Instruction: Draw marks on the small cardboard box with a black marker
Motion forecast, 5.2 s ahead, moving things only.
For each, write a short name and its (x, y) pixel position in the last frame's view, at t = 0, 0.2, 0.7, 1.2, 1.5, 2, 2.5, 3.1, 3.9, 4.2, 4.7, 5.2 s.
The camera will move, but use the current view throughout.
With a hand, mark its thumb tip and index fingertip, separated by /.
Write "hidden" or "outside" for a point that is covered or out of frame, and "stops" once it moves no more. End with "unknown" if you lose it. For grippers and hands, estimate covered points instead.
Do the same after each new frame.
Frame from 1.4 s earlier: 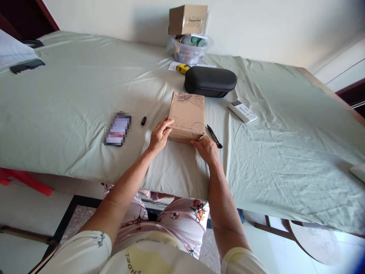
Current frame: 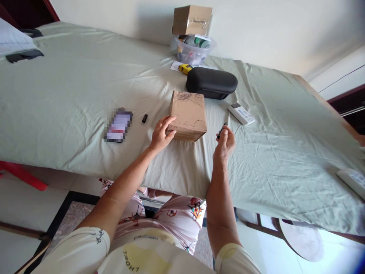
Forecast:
black marker: (222, 132) (228, 130) (183, 144) (192, 143) (221, 132) (212, 132) (214, 134) stops
smartphone with lit screen: (119, 126) (119, 126) (119, 126) (119, 126) (119, 126) (119, 126) (120, 121) (137, 138) (176, 135) (155, 128) (121, 125) (120, 129)
left hand: (173, 130)/(174, 118) (174, 131)/(175, 118) (174, 131)/(175, 117) (175, 132)/(175, 117) (169, 129)/(169, 112) (144, 126)/(136, 112) (127, 132)/(110, 128) (142, 151)/(125, 142) (183, 148)/(162, 139) (162, 142)/(141, 132) (125, 136)/(111, 129) (179, 131)/(173, 108)
right hand: (222, 130)/(221, 125) (211, 136)/(225, 125) (178, 145)/(175, 142) (187, 145)/(185, 140) (214, 134)/(215, 126) (204, 137)/(207, 133) (211, 134)/(215, 127) (215, 135)/(204, 137) (172, 163)/(172, 165) (177, 160)/(170, 149) (217, 130)/(211, 136) (200, 134)/(211, 121)

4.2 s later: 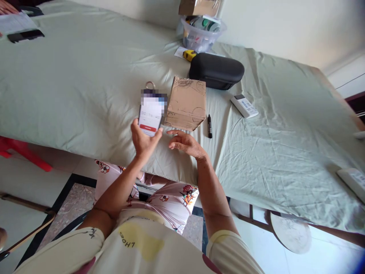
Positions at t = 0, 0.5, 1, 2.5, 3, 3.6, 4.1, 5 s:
smartphone with lit screen: (152, 113) (120, 111) (118, 114) stops
left hand: (159, 128)/(138, 118) (124, 122)/(110, 114) (176, 118)/(172, 94) (172, 113)/(168, 100) (181, 130)/(171, 104) (179, 126)/(178, 113) (166, 117)/(171, 113) (164, 115)/(159, 106)
right hand: (171, 145)/(166, 136) (214, 117)/(207, 124) (197, 122)/(210, 110) (189, 122)/(192, 113) (179, 126)/(179, 120) (189, 121)/(188, 116) (216, 118)/(220, 117) (194, 130)/(199, 131)

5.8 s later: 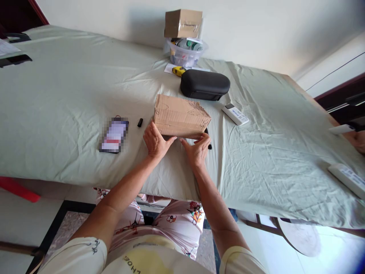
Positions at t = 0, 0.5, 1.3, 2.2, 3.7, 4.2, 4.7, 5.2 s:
small cardboard box with scribbles: (180, 117) (180, 117) (177, 114) (179, 109) (192, 112) (195, 114) (195, 122) (200, 129)
left hand: (176, 136)/(152, 121) (173, 133)/(152, 119) (155, 126)/(147, 115) (180, 141)/(155, 115) (183, 143)/(164, 118) (180, 143)/(166, 118) (174, 144)/(170, 120) (173, 151)/(170, 120)
right hand: (180, 138)/(198, 135) (187, 137)/(199, 135) (191, 137)/(200, 130) (175, 144)/(178, 146) (182, 140)/(181, 148) (183, 141)/(187, 146) (215, 146)/(207, 141) unknown

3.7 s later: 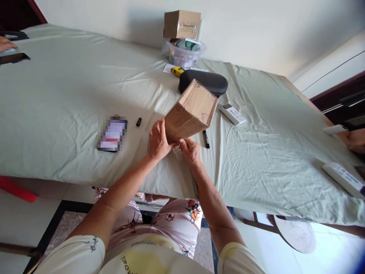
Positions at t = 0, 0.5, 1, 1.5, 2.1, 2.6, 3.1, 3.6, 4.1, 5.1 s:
small cardboard box with scribbles: (190, 111) (193, 113) (193, 121) (198, 128) (185, 113) (179, 108) (178, 111) (178, 118) (176, 120) (177, 115)
left hand: (182, 142)/(162, 117) (179, 142)/(165, 118) (173, 143)/(168, 119) (172, 150)/(168, 119) (169, 143)/(158, 112) (166, 134)/(162, 114) (173, 137)/(157, 114) (178, 136)/(162, 123) (166, 129)/(158, 115) (169, 131)/(157, 114)
right hand: (180, 139)/(179, 147) (181, 139)/(185, 144) (212, 144)/(205, 140) unknown

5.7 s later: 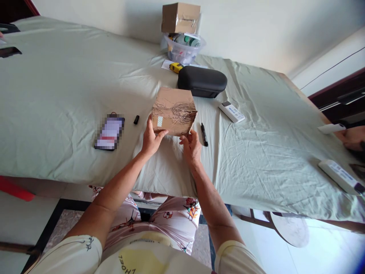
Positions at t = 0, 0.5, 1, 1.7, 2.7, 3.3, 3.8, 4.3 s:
small cardboard box with scribbles: (174, 112) (179, 114) (180, 118) (178, 115) (173, 117) (173, 114) stops
black marker: (204, 135) (204, 135) (204, 135) (204, 135) (199, 132) (209, 136) (188, 145) (192, 143)
left hand: (168, 130)/(153, 111) (169, 132)/(157, 112) (165, 130)/(163, 114) (163, 128)/(161, 117) (158, 123)/(155, 113) (158, 123)/(155, 111) stops
right hand: (181, 135)/(185, 129) (191, 133)/(205, 119) (185, 134)/(196, 121) (183, 133)/(189, 127) (198, 139)/(195, 134) (202, 139)/(206, 128) (181, 144)/(179, 141) (188, 142)/(188, 140)

